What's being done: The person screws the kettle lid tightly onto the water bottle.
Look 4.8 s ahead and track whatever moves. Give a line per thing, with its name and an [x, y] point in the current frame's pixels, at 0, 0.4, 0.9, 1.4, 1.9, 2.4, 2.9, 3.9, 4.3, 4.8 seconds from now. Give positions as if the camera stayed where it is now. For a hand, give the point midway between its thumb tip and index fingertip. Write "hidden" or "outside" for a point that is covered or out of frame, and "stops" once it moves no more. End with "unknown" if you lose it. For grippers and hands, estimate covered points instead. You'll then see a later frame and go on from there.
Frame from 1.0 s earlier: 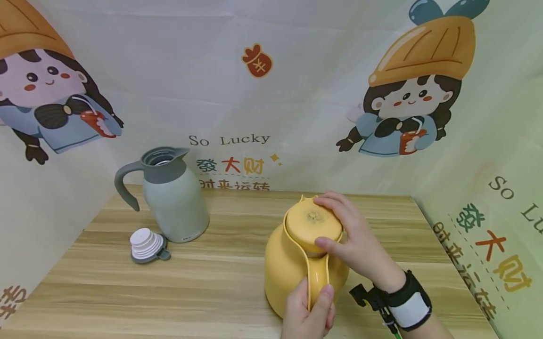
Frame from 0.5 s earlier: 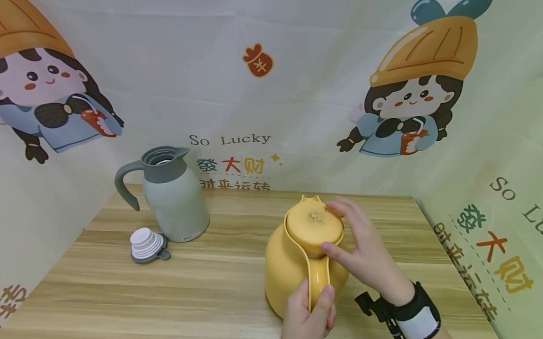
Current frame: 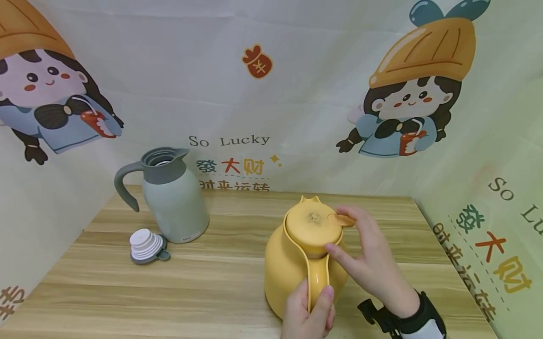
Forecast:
right hand: [319, 223] [323, 224] [324, 226] [321, 227] [319, 234] [325, 221] [318, 217] [311, 229] [308, 230] [307, 230]

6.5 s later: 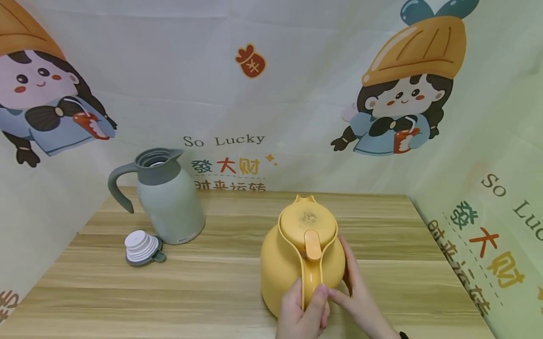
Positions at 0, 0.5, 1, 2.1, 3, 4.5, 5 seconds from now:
yellow thermos jug: [302, 262] [303, 260] [305, 260] [371, 192] [366, 191] stops
yellow lid with orange lever: [308, 226] [308, 224] [312, 224] [395, 155] [379, 156] stops
left hand: [315, 284] [315, 284] [321, 282] [391, 205] [375, 193] stops
right hand: [322, 255] [318, 272] [321, 265] [388, 201] [377, 195] [373, 188] [373, 190]

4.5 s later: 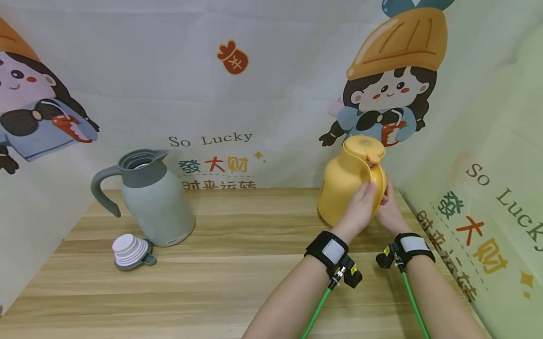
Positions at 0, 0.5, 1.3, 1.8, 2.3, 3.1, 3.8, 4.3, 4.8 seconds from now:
left hand: [364, 186] [365, 187] [310, 192] [253, 192] [165, 172] [104, 166] [112, 180] [127, 189] [131, 192]
right hand: [362, 183] [362, 185] [368, 189] [380, 189] [377, 197] [312, 220] [260, 216] [262, 216] [253, 211]

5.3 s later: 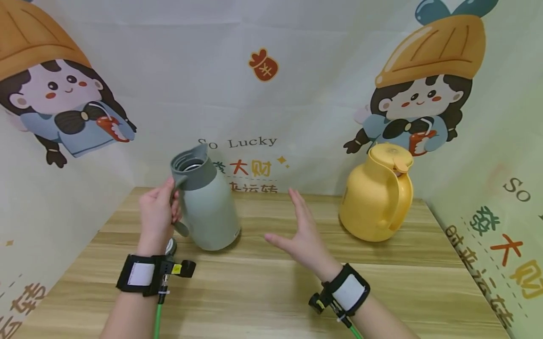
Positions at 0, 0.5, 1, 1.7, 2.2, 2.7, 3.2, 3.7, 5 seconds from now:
gray-green thermos jug: [206, 201] [232, 200] [265, 210] [297, 231] [311, 249] [312, 256] [313, 258] stops
left hand: [177, 187] [198, 187] [230, 203] [280, 229] [303, 248] [310, 254] [311, 258] [314, 264] [317, 269]
right hand: [270, 207] [266, 203] [272, 210] [302, 229] [316, 242] [318, 248] [319, 251] [320, 254] [325, 257]

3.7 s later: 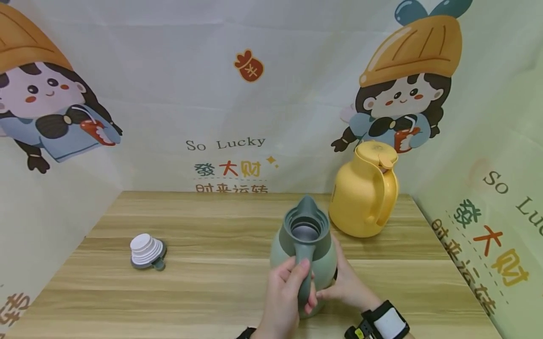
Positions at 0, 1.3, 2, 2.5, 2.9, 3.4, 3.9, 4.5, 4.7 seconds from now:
left hand: [302, 261] [306, 266] [235, 249] [175, 213] [143, 201] [144, 208] [152, 221] [154, 229] [154, 231]
right hand: [310, 252] [315, 255] [325, 260] [296, 271] [286, 270] stops

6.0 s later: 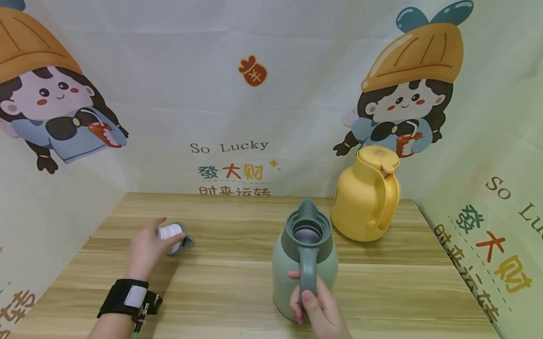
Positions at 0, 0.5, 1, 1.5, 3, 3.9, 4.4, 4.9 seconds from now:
gray lid with white threaded stopper: [172, 237] [197, 222] [218, 213] [225, 215] [243, 186] [285, 185] [300, 194] [307, 206]
left hand: [176, 222] [201, 211] [221, 201] [227, 203] [239, 179] [276, 184] [288, 193] [296, 206]

